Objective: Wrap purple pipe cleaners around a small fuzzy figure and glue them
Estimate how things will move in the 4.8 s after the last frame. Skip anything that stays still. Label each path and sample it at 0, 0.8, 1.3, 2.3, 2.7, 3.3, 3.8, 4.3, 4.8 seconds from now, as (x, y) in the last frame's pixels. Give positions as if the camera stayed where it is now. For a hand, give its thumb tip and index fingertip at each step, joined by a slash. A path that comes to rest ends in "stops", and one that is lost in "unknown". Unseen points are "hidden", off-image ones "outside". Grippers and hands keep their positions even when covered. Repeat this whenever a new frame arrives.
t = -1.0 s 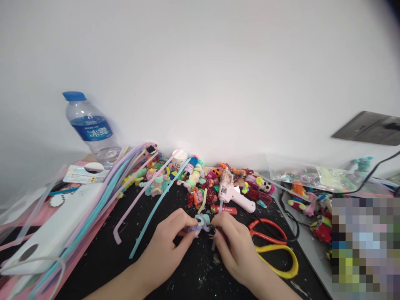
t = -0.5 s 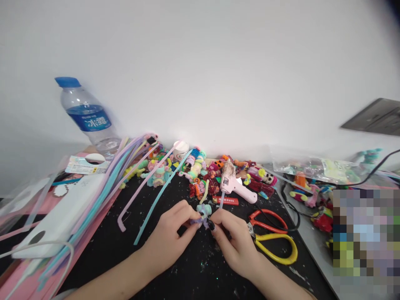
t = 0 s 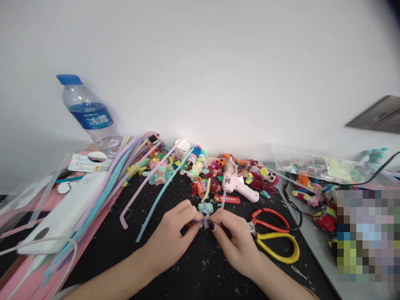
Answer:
small purple pipe-cleaner figure: (202, 223) (197, 216) (197, 217) (197, 217) (197, 217) (197, 217) (200, 213) (182, 190) (185, 193)
left hand: (198, 221)/(201, 229) (201, 221)/(199, 219) (199, 220)/(205, 214) (199, 221)/(207, 214) (199, 222)/(205, 216) (200, 221)/(205, 217) (200, 217)/(207, 213) (182, 190)/(180, 183) (185, 194)/(185, 188)
right hand: (213, 225)/(210, 234) (213, 220)/(213, 231) (214, 222)/(214, 232) (213, 221)/(213, 231) (213, 221)/(213, 233) (212, 222)/(211, 233) (217, 214)/(217, 223) (216, 212)/(205, 196) (223, 205)/(214, 199)

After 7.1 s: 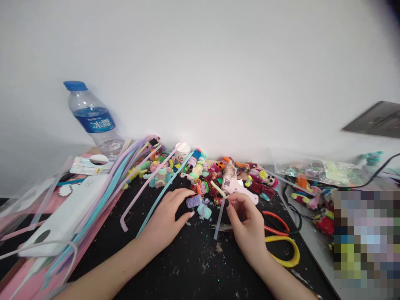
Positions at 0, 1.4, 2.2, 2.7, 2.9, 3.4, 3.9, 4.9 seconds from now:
small purple pipe-cleaner figure: (194, 201) (201, 213) (194, 201) stops
pink hot glue gun: (236, 185) (236, 185) (231, 183) (235, 182) (253, 183) (237, 205) stops
short pale yellow pipe cleaner piece: (218, 189) (209, 200) stops
left hand: (189, 209)/(196, 196) (195, 205)/(200, 210) (193, 206)/(193, 197) (191, 202)/(191, 192) (190, 199)/(190, 189) (188, 199)/(190, 189) (187, 201)/(189, 191) (188, 202)/(190, 192)
right hand: (230, 204)/(228, 200) (220, 217)/(215, 218) (237, 201)/(234, 185) (241, 192)/(241, 177) (246, 193)/(244, 179) (229, 213)/(233, 214) (230, 219)/(237, 217) (231, 215)/(237, 216)

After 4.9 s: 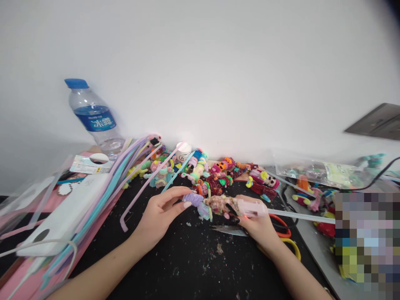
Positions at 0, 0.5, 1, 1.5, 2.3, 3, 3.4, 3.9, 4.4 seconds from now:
small purple pipe-cleaner figure: (194, 199) (195, 201) (201, 213) (202, 218) (202, 224) stops
pink hot glue gun: (239, 208) (235, 187) (233, 190) stops
left hand: (189, 202)/(191, 192) (190, 203)/(192, 195) (197, 213)/(202, 208) (201, 221)/(204, 217) (207, 232)/(201, 220) (208, 231)/(206, 216) (204, 224)/(207, 213) stops
right hand: (232, 216)/(238, 217) (237, 198)/(238, 181) (214, 233)/(218, 226) (219, 223)/(218, 230) (221, 220)/(221, 233) (222, 225)/(216, 234) (223, 224)/(213, 222) (222, 224)/(212, 222) (220, 226)/(211, 226)

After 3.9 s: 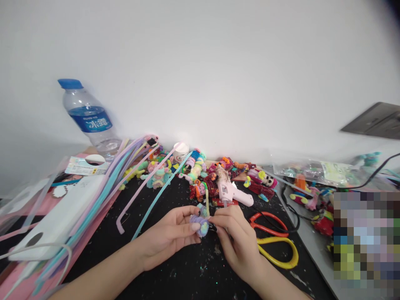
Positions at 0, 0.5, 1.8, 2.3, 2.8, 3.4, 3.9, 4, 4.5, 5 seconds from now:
small purple pipe-cleaner figure: (200, 225) (199, 226) (185, 198) (179, 193) (179, 194) (240, 200) (245, 190) (246, 196) (191, 190) (188, 196)
pink hot glue gun: (231, 190) (231, 190) (231, 190) hidden hidden (247, 207) (245, 201) (248, 206) (234, 189) (234, 189)
scissors with red and yellow handles: (265, 235) (265, 235) (256, 237) hidden hidden (269, 240) (305, 252) (324, 229) (249, 206) (231, 218)
left hand: (200, 223)/(203, 211) (200, 225)/(204, 213) (188, 199)/(187, 191) (183, 194)/(182, 187) (184, 195)/(182, 187) (243, 203)/(241, 192) (255, 192)/(249, 183) (255, 196)/(250, 188) (194, 193)/(190, 183) (191, 200)/(183, 190)
right hand: (219, 224)/(209, 223) (217, 227)/(208, 227) (283, 246)/(265, 235) unknown

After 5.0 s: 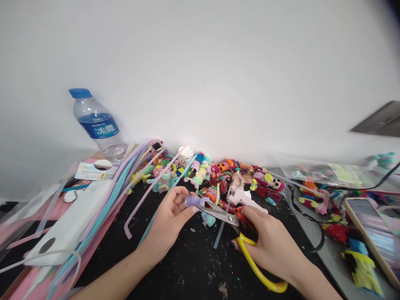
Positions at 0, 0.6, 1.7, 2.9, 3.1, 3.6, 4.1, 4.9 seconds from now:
small purple pipe-cleaner figure: (195, 202) (195, 204) (198, 209) (213, 222) (213, 224) (213, 228) (213, 229) (195, 201)
scissors with red and yellow handles: (239, 224) (238, 224) (268, 190) stops
left hand: (198, 206)/(189, 195) (200, 207)/(192, 196) (202, 212)/(197, 204) (213, 232)/(211, 228) (212, 229)/(209, 229) (214, 229)/(207, 227) (213, 227)/(210, 222) (198, 204)/(193, 195)
right hand: (240, 237)/(243, 227) (234, 239)/(249, 236) (278, 195)/(277, 187) (219, 228)/(217, 223) (217, 230)/(215, 225) (217, 232)/(214, 228) (216, 230)/(213, 230) (245, 206)/(241, 196)

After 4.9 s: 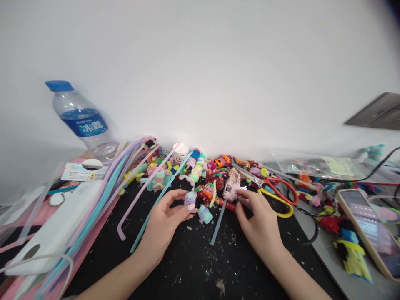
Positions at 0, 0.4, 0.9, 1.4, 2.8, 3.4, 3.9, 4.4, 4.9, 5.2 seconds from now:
small purple pipe-cleaner figure: (190, 199) (189, 197) (189, 199) (195, 209) (194, 212) (195, 212) (195, 212) (193, 204) (194, 202) (199, 207)
pink hot glue gun: (233, 189) (236, 191) (258, 198) (238, 207) (235, 227) (236, 226) (236, 225) (238, 195) (254, 186) (245, 188)
left hand: (193, 202)/(188, 193) (192, 202)/(188, 192) (195, 205)/(188, 194) (203, 218)/(196, 205) (205, 225)/(191, 211) (205, 226)/(192, 212) (204, 224)/(193, 211) (200, 212)/(197, 204) (196, 206)/(200, 198) (199, 211)/(200, 200)
right hand: (241, 202)/(237, 192) (246, 204)/(245, 186) (246, 206)/(241, 198) (234, 213)/(232, 209) (232, 235)/(227, 225) (231, 233)/(229, 227) (231, 230)/(230, 226) (239, 206)/(239, 194) (255, 196)/(257, 180) (251, 198)/(251, 179)

